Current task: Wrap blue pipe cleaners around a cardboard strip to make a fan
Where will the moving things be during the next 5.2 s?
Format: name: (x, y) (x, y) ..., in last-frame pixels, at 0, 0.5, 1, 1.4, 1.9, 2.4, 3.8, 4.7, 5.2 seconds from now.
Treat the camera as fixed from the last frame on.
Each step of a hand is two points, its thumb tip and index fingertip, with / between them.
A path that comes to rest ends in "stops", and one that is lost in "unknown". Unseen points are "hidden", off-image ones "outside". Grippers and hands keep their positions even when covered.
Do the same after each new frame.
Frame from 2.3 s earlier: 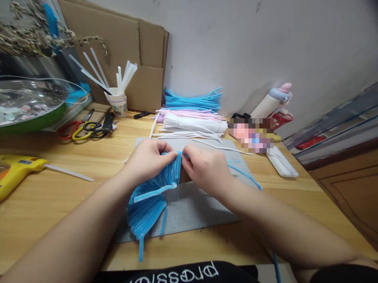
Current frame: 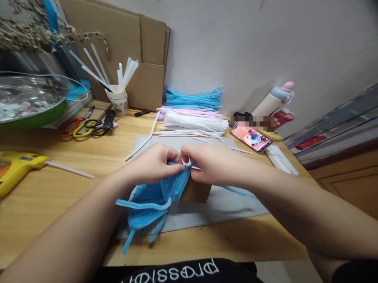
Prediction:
blue pipe cleaner fan: (155, 198) (156, 191) (161, 177) (162, 174) (162, 175) (153, 200) (150, 198) (160, 192) (161, 192)
small brown cardboard strip: (198, 190) (189, 173) (188, 141) (187, 139) (189, 142) (200, 190) (194, 187) (193, 150) (194, 150)
left hand: (185, 168)/(178, 173) (180, 152)/(174, 158) (170, 136)/(167, 140) (166, 133)/(164, 137) (169, 134)/(165, 140) (183, 168)/(176, 171) (182, 163)/(177, 168) (182, 153)/(178, 158) (182, 153)/(178, 158)
right hand: (194, 170)/(187, 164) (191, 153)/(192, 157) (188, 163)/(182, 153) (186, 164)/(183, 168) (181, 169)/(175, 170) (189, 171)/(189, 181) (197, 160)/(196, 165) (189, 154)/(191, 152) (189, 155)/(192, 150)

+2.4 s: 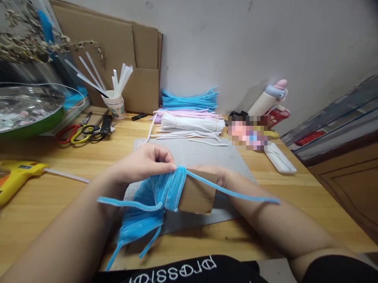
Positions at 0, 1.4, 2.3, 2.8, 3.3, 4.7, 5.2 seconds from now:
blue pipe cleaner fan: (150, 203) (147, 201) (158, 195) (158, 195) (157, 194) (157, 194) (147, 202)
small brown cardboard strip: (196, 191) (191, 188) (189, 151) (189, 152) hidden hidden (189, 183)
left hand: (178, 170)/(172, 173) (178, 165)/(173, 170) (178, 155)/(175, 160) (177, 155)/(174, 160) (177, 154)/(174, 160) (177, 155)/(173, 160) (176, 170)/(174, 172)
right hand: (186, 173)/(186, 183) (193, 162)/(192, 166) (185, 156)/(187, 154) (185, 156)/(188, 151) (184, 156)/(187, 150) (183, 154)/(187, 152) (197, 165)/(188, 173)

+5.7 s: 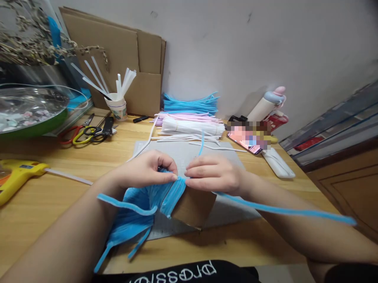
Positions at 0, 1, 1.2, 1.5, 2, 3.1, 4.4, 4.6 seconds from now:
blue pipe cleaner fan: (142, 209) (145, 200) (147, 200) (149, 201) (146, 202) (153, 191) (152, 192) (153, 182)
small brown cardboard strip: (193, 206) (189, 180) (191, 178) (191, 178) (192, 183) (195, 170) (199, 170) (195, 148)
left hand: (177, 179)/(174, 181) (173, 163)/(172, 166) (174, 164)/(173, 168) (177, 165)/(176, 168) (179, 165)/(176, 169) (177, 156)/(178, 157) (187, 160)/(181, 162) (181, 143)/(176, 146)
right hand: (197, 186)/(188, 186) (202, 168)/(191, 161) (201, 164)/(191, 163) (188, 163)/(188, 163) (191, 166)/(186, 166) (194, 161)/(188, 159) (200, 158)/(194, 158) (208, 154)/(198, 150)

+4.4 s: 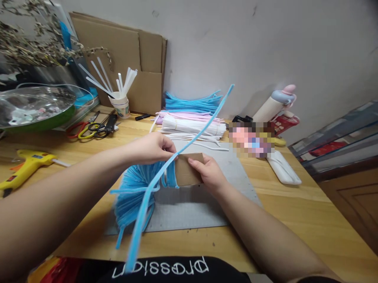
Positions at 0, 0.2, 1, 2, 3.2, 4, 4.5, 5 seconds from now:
blue pipe cleaner fan: (139, 187) (142, 178) (156, 182) (156, 192) (161, 196) stops
small brown cardboard strip: (188, 170) (185, 147) (187, 142) (201, 156) (199, 154) stops
left hand: (176, 159)/(172, 161) (173, 141)/(168, 144) (182, 142)/(176, 143) (178, 148)/(171, 153) (179, 169)/(179, 170) (178, 168)/(177, 169) (178, 170)/(179, 172) (179, 171)/(180, 172)
right hand: (191, 158)/(186, 157) (198, 154)/(190, 150) (186, 153)/(193, 151) (206, 148)/(211, 149) (183, 169)/(183, 167) (181, 168)/(182, 164) (181, 169)/(183, 165) (182, 170)/(184, 168)

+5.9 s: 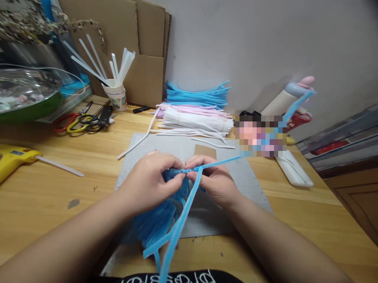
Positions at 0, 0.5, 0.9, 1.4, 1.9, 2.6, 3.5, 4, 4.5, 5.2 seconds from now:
left hand: (183, 174)/(184, 175) (183, 172)/(184, 174) (181, 172)/(183, 173) (181, 167)/(183, 166) (183, 171)/(184, 169) (182, 170)/(182, 170) (187, 172)/(184, 173) (185, 174)/(183, 175) (184, 169)/(184, 169) (184, 171)/(184, 171)
right hand: (188, 175)/(188, 170) (186, 175)/(187, 169) (185, 174)/(188, 172) (191, 168)/(188, 163) (187, 172)/(188, 166) (187, 174)/(187, 168) (189, 176)/(186, 171) (187, 176)/(186, 174) (189, 168)/(190, 166) (190, 175)/(199, 174)

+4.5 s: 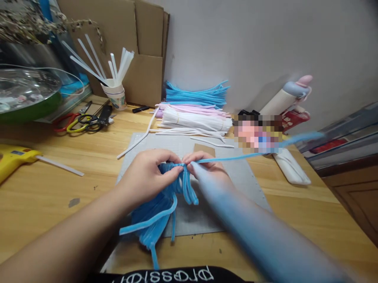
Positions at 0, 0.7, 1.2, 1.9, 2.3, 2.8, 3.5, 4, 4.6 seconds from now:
right hand: (188, 166)/(188, 165) (188, 173)/(197, 172) (184, 176)/(191, 163) (184, 176)/(187, 163) (188, 167)/(184, 167) (184, 173)/(187, 168) (184, 171)/(187, 169) (186, 169)/(187, 166) (183, 171)/(185, 167)

